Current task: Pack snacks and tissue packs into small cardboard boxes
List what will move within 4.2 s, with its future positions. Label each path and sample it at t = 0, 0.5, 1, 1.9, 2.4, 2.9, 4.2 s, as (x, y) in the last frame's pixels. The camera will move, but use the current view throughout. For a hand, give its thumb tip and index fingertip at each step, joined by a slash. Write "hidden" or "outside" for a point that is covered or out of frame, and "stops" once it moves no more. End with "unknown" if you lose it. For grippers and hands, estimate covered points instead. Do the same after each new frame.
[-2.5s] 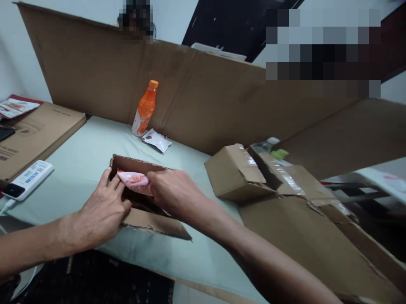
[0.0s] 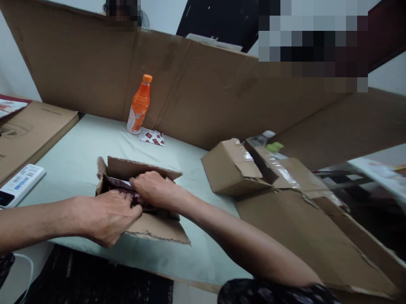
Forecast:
small cardboard box with torn flaps: (141, 201) (138, 194) (141, 197) (154, 196) (277, 220) (277, 227) (277, 227)
silver-white snack sachet: (121, 183) (129, 183) hidden hidden hidden hidden hidden
left hand: (122, 225)/(136, 217) (84, 206)/(92, 173) (108, 193)/(112, 174) (130, 181)/(138, 173) (166, 224)/(175, 207) (119, 220)/(123, 206) (112, 221)/(115, 206)
right hand: (140, 192)/(138, 190) (184, 189)/(173, 186) (177, 186)/(169, 165) (171, 224)/(169, 189) (271, 232)/(319, 230) (199, 263)/(200, 246) (197, 257)/(195, 240)

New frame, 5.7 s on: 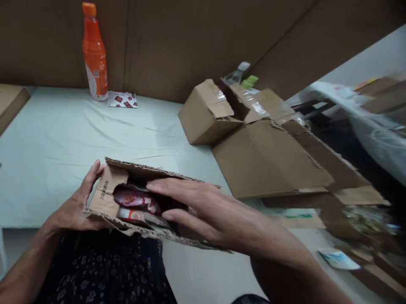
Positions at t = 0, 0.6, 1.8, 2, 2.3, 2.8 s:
small cardboard box with torn flaps: (152, 207) (127, 192) (98, 164) (102, 162) (100, 165) (101, 161)
pink snack packet: (134, 199) (170, 132) (113, 96) stops
white and orange snack packet: (140, 218) (140, 218) (91, 177) (93, 166) (101, 174) (101, 175)
left hand: (106, 226)/(93, 160) (95, 206)/(83, 154) (75, 192)/(62, 148) (77, 189)/(60, 148) (77, 191)/(66, 150) (77, 191)/(67, 147)
right hand: (169, 209)/(151, 193) (210, 133)/(189, 120) (108, 168)/(104, 174) (114, 153)/(104, 149) (121, 176)/(109, 157) (126, 173)/(122, 167)

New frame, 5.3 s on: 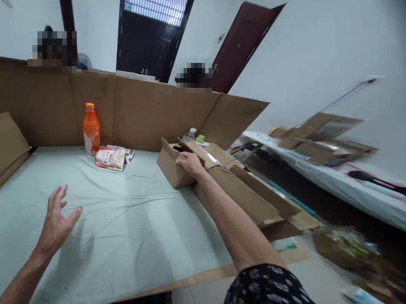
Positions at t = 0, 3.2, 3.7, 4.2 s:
right hand: (177, 162)/(176, 159) (127, 182)/(122, 178) (147, 209)/(143, 205) unknown

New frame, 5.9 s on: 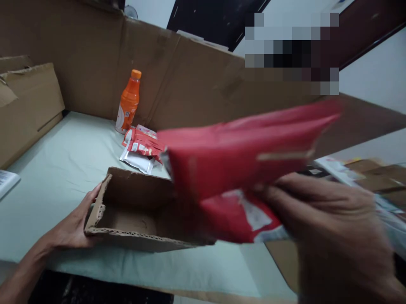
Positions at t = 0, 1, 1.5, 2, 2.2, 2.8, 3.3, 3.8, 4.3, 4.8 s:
small cardboard box: (146, 211) (75, 126) (72, 109) stops
small cardboard box: (242, 171) (242, 171) (242, 171) (248, 171) (229, 177) (192, 256) (189, 260) (143, 225) (120, 205) (34, 156)
bunch of red snack packets: (244, 169) (149, 133) stops
bunch of red and silver snack packets: hidden hidden hidden hidden hidden (196, 270) (175, 251) (252, 135) (148, 137) (152, 136)
left hand: (103, 234)/(101, 182) (73, 139)/(40, 120) unknown
right hand: (247, 171)/(248, 163) (158, 150)/(156, 143) (203, 183)/(200, 175) (257, 164)/(250, 162) (251, 185)/(245, 181) (232, 281)/(203, 246) (193, 249)/(170, 248) (253, 158)/(251, 163) (156, 144)/(152, 135) (158, 169)/(156, 163)

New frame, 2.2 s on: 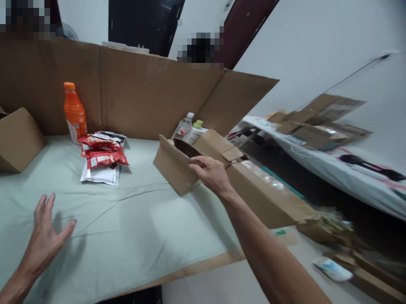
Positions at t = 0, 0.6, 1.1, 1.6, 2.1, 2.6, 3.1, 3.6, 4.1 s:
small cardboard box: (179, 165) (153, 251) (152, 256) (102, 239) (73, 228) outside outside outside outside
small cardboard box: (270, 194) (270, 194) (270, 194) (270, 194) (270, 194) (270, 194) (270, 194) (270, 194) (248, 202)
bunch of red and silver snack packets: hidden (144, 265) (133, 253) (156, 132) (105, 148) stops
left hand: (74, 217)/(56, 192) (102, 286)/(94, 211) (106, 286)/(99, 212) (58, 279)/(48, 215) (38, 270)/(12, 214) outside outside unknown
right hand: (192, 166)/(189, 164) (172, 262)/(149, 239) (150, 244)/(132, 252) (166, 149)/(168, 153) (114, 153)/(110, 146) (115, 177)/(113, 171) (133, 194)/(132, 190) (177, 181)/(175, 174) (245, 188)/(252, 192)

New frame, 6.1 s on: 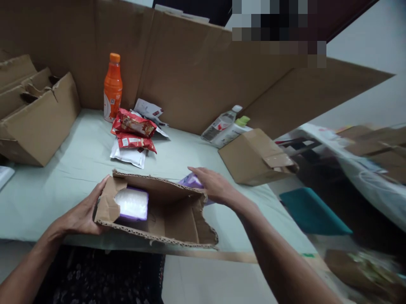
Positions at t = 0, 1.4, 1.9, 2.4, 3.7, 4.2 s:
small cardboard box: hidden (152, 210) (140, 199) (77, 138) (83, 101) (83, 101)
small cardboard box: (255, 157) (255, 157) (255, 157) (255, 157) (257, 152) (274, 228)
purple tissue pack: (192, 183) (204, 186) (198, 163) (197, 160) stops
right hand: (196, 183)/(193, 168) (201, 178)/(203, 155) (198, 165)/(205, 154) (197, 181)/(208, 175) (269, 146)/(276, 153) (311, 248)/(311, 247)

